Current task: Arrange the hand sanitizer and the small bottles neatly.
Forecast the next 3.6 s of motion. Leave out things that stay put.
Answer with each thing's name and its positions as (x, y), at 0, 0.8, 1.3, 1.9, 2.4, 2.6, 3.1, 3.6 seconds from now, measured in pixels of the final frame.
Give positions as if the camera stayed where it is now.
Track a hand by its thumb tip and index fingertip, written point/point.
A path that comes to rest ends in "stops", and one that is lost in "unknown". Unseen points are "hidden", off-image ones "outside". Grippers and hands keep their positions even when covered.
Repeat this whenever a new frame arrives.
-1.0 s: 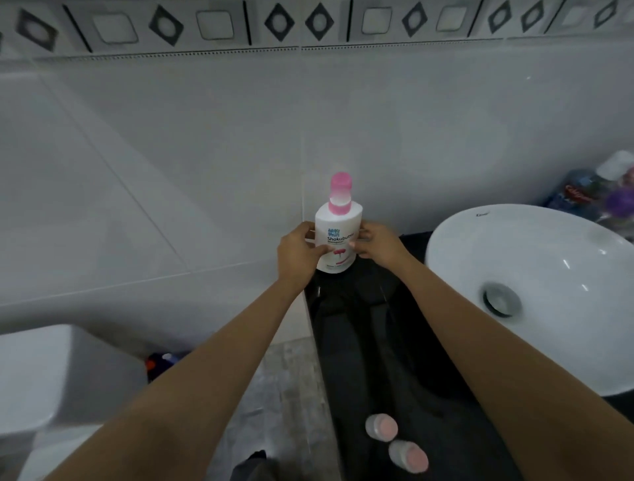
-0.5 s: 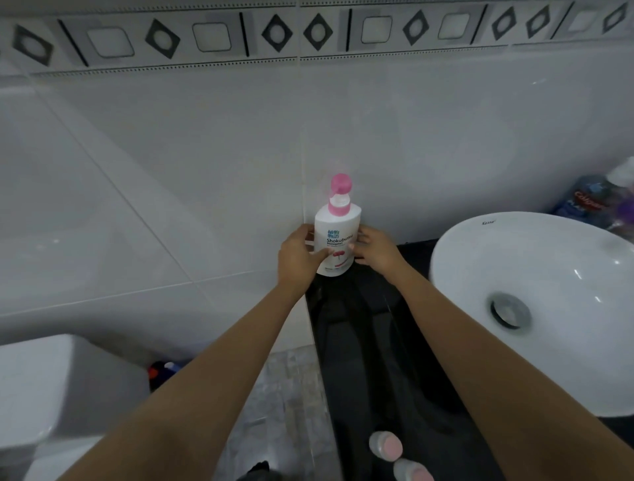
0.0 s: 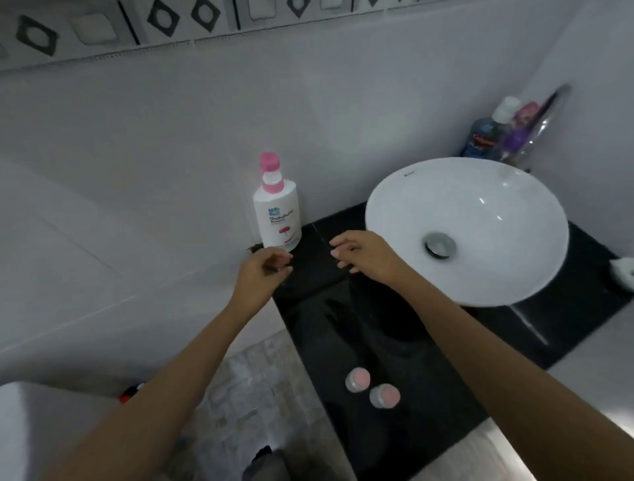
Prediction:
small bottle with pink cap: (358, 380) (356, 376) (354, 366) (290, 269) (280, 249) stops
small bottle with pink cap: (384, 397) (382, 390) (382, 377) (320, 268) (300, 247) (299, 245) stops
left hand: (289, 269)/(290, 256) (352, 395)/(362, 370) (353, 381)/(357, 359) (299, 279)/(286, 268) (288, 254)/(278, 253) (291, 255)/(281, 249) stops
right hand: (334, 251)/(330, 245) (375, 403)/(385, 385) (374, 390)/(382, 373) (317, 283)/(318, 268) (298, 253)/(299, 249) (299, 252)/(298, 246) stops

